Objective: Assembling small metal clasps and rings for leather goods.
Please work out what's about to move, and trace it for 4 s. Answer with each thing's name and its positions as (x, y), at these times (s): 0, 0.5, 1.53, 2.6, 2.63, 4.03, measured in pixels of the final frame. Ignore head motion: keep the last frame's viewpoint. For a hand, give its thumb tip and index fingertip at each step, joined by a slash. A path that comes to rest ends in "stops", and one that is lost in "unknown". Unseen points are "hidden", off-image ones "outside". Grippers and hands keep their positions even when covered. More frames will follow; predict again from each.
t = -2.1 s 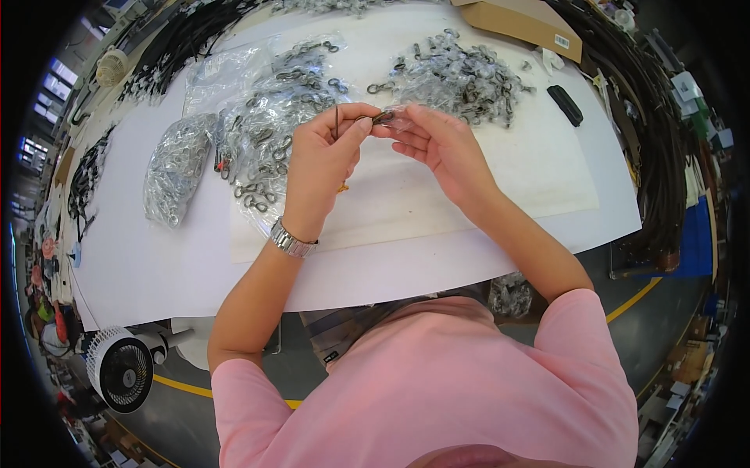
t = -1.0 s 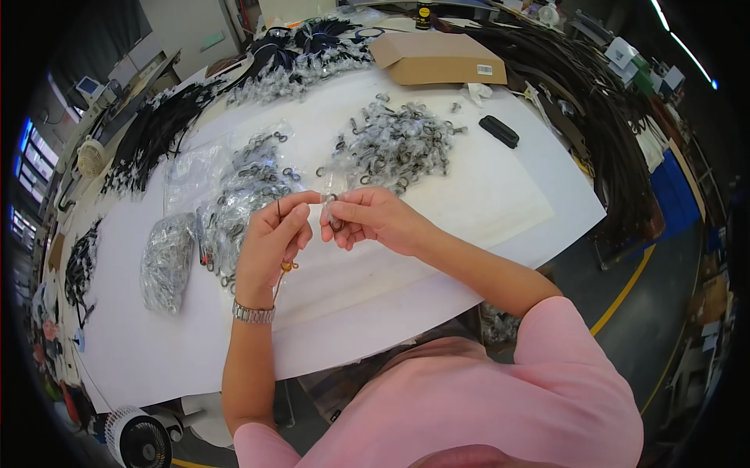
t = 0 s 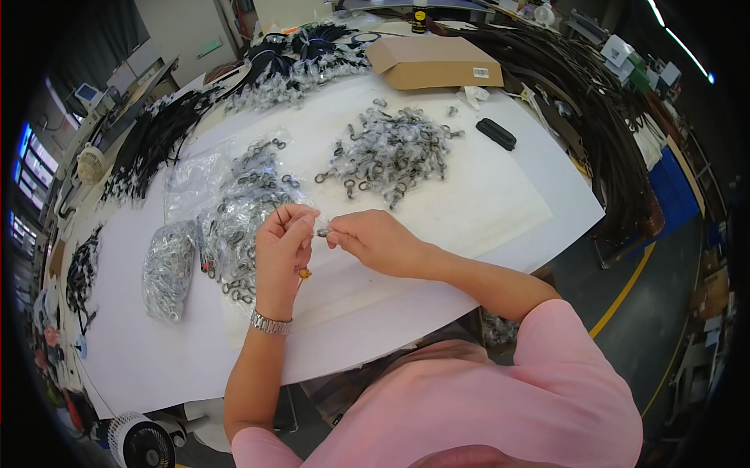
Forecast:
awl with yellow handle: (293, 240) (283, 232) (265, 216) (298, 230) (299, 231) (307, 231)
small clear plastic sleeve: (315, 223) (327, 233) hidden hidden hidden hidden
left hand: (309, 215)/(311, 216) (325, 238)/(338, 214) (265, 197)/(281, 195) (321, 223)/(317, 239) (322, 223)/(317, 240) (324, 220)/(321, 230)
right hand: (334, 234)/(341, 241) (338, 233)/(345, 254) (302, 170)/(305, 163) (330, 222)/(326, 236) (331, 217)/(327, 234) (337, 242)/(338, 247)

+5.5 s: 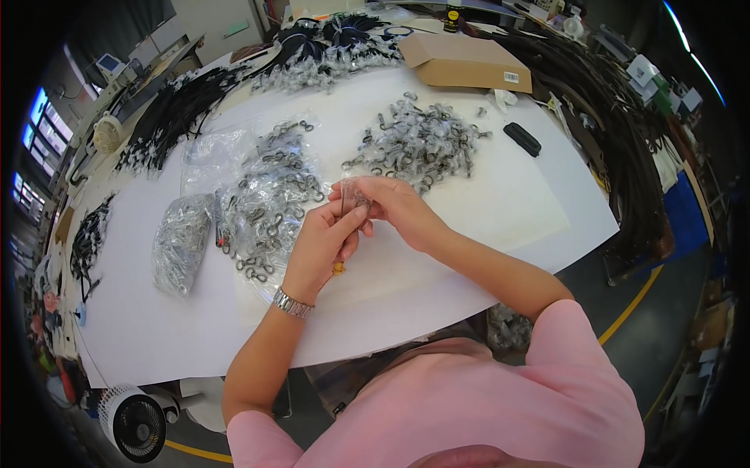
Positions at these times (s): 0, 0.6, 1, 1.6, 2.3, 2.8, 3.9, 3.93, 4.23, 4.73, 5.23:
awl with yellow handle: (342, 215) (323, 211) (327, 208) (323, 212) (324, 212) (318, 210) (304, 206) (308, 204) (317, 211) (326, 217) (302, 215)
metal swivel clasp: (360, 204) (346, 192) (351, 195) (358, 200) (359, 191) (355, 188) (355, 202) (353, 204) (354, 212) (347, 214) (347, 203)
small clear plastic sleeve: (353, 194) (370, 180) (370, 186) (371, 179) (367, 184) (369, 184) (352, 181) (350, 180) (337, 200) (336, 208) (325, 189)
left hand: (362, 207)/(370, 214) (349, 198)/(355, 193) (351, 194)/(356, 197) (352, 201)/(356, 195) (349, 199)/(348, 199) (344, 195)/(345, 198) (327, 187)/(340, 181) (327, 187)/(341, 183) (344, 200)/(348, 203) (344, 202)/(347, 202) (304, 187)/(312, 180)
right hand: (364, 177)/(338, 188) (386, 162)/(366, 171) (383, 165)/(367, 173) (385, 163)/(368, 170) (381, 167)/(366, 175) (382, 166)/(367, 171) (360, 192)/(343, 179) (358, 194)/(339, 182) (355, 203)/(341, 201) (355, 218)/(357, 221) (353, 207)/(356, 221)

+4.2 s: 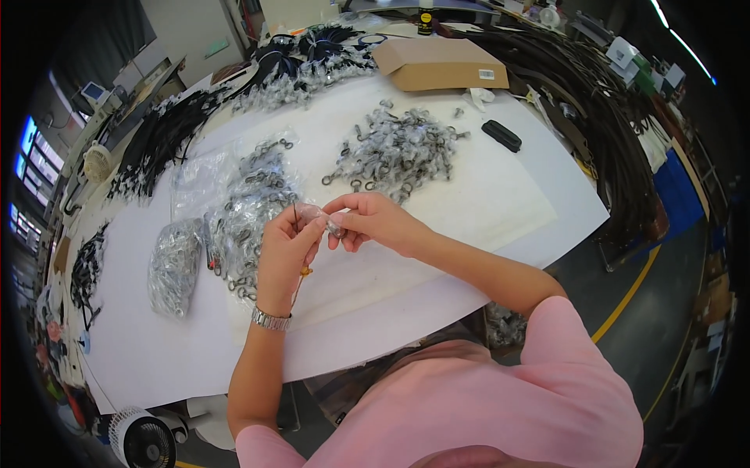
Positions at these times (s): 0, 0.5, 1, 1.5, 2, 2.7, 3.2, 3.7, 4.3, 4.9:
awl with yellow handle: (298, 229) (307, 234) (285, 234) hidden hidden (278, 214) (264, 202) (255, 206) (243, 212) (259, 215)
small clear plastic sleeve: (316, 218) (317, 225) (304, 207) (330, 229) (333, 226) hidden hidden hidden hidden hidden
left hand: (322, 217)/(327, 219) (323, 219)/(327, 218) (284, 208)/(292, 199) (323, 236)/(343, 213) (322, 230)/(344, 219) (278, 199)/(295, 195) (262, 192)/(279, 189) (258, 189)/(275, 188) (243, 195)/(257, 190) (271, 193)/(268, 189)
right hand: (333, 219)/(321, 218) (335, 233)/(338, 236) (331, 223)/(336, 237) (340, 224)/(343, 237) (342, 226)/(350, 239) (395, 149)/(367, 156) (290, 231)/(288, 213) (297, 212)/(297, 198) (301, 198)/(303, 190) (292, 199)/(294, 194)

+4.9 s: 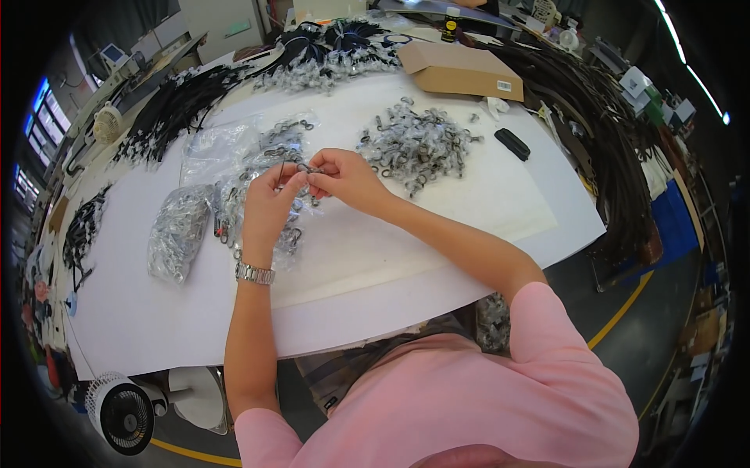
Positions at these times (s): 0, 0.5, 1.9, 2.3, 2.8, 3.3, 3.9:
awl with yellow handle: (278, 185) (306, 192) (303, 200) (295, 192) (304, 200) (304, 190) (320, 213)
metal swivel clasp: (308, 171) (336, 192) (332, 198) (330, 198) (339, 197) (355, 190) (353, 200)
small clear plastic sleeve: (305, 172) (332, 193) (329, 200) (321, 198) (324, 200) (334, 182) (348, 213)
left hand: (294, 165)/(290, 162) (334, 187)/(330, 195) (327, 185)/(334, 191) (326, 180)/(318, 185) (326, 197)/(331, 195) (330, 175)/(333, 176) (351, 207)/(354, 216)
right hand: (312, 175)/(313, 171) (340, 196)/(340, 199) (341, 190)/(338, 192) (341, 191)/(341, 196) (349, 189)/(352, 192) (364, 184)/(368, 186) (357, 192)/(361, 196)

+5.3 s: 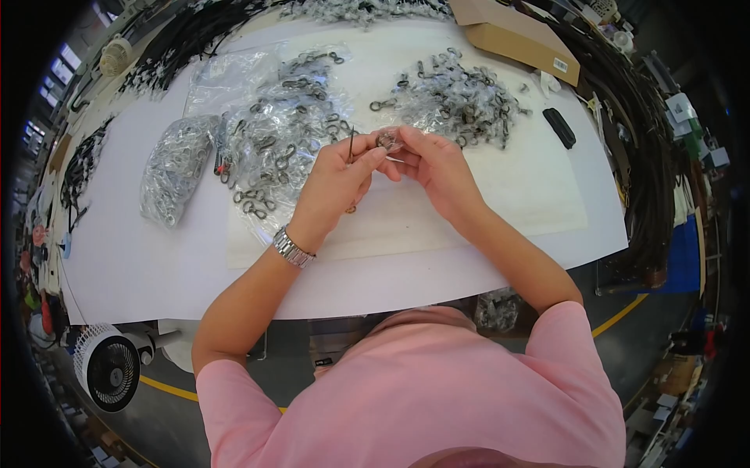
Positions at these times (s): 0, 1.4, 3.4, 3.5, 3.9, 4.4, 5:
awl with yellow handle: (350, 157) (324, 150) (343, 150) (343, 150) (338, 152) (340, 156) (335, 150)
metal swivel clasp: (387, 143) (377, 139) (386, 142) (386, 142) (385, 141) (384, 142) (391, 160)
left hand: (383, 150)/(396, 147) (363, 133)/(368, 134) (373, 143)/(368, 148) (374, 143)/(369, 149) (373, 140)/(370, 151) (377, 142)/(375, 153) (369, 134)/(376, 141)
right hand: (409, 127)/(387, 136) (414, 126)/(392, 134) (414, 128)/(385, 131) (415, 127)/(386, 131) (409, 129)/(381, 134) (403, 135)/(377, 137) (403, 137)/(391, 158)

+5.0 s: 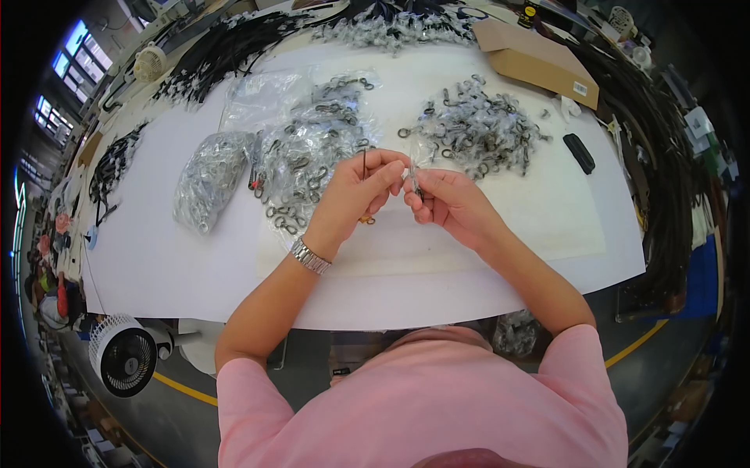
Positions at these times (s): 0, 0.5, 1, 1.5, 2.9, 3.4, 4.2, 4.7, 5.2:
awl with yellow handle: (364, 174) (367, 180) (365, 187) (352, 168) (324, 135) (360, 158) (341, 160) (356, 177) (379, 185)
metal swivel clasp: (416, 186) (408, 197) (397, 190) (399, 187) hidden hidden hidden hidden hidden
small clear plastic sleeve: (412, 167) (393, 178) (389, 177) (378, 168) hidden hidden hidden hidden hidden
metal swivel clasp: hidden hidden hidden hidden (383, 156) (388, 169) (396, 173) (401, 171) (423, 166)
small clear plastic sleeve: hidden hidden hidden hidden (379, 154) (383, 171) (367, 160) (385, 185) (416, 188)
left hand: (396, 161)/(403, 167) (404, 184)/(399, 186) (398, 184)/(401, 182) (368, 167)/(375, 150) (327, 124)/(345, 127) (379, 155)/(379, 163) (373, 154)/(373, 145) (390, 171)/(391, 180) (414, 184)/(417, 186)
right hand: (428, 165)/(416, 185) (408, 184)/(402, 205) (407, 202)/(407, 201) (409, 189)/(410, 210) (390, 153)/(394, 140) (400, 173)/(402, 172) (407, 168)/(406, 174) (411, 166)/(408, 158) (433, 147)/(432, 150)

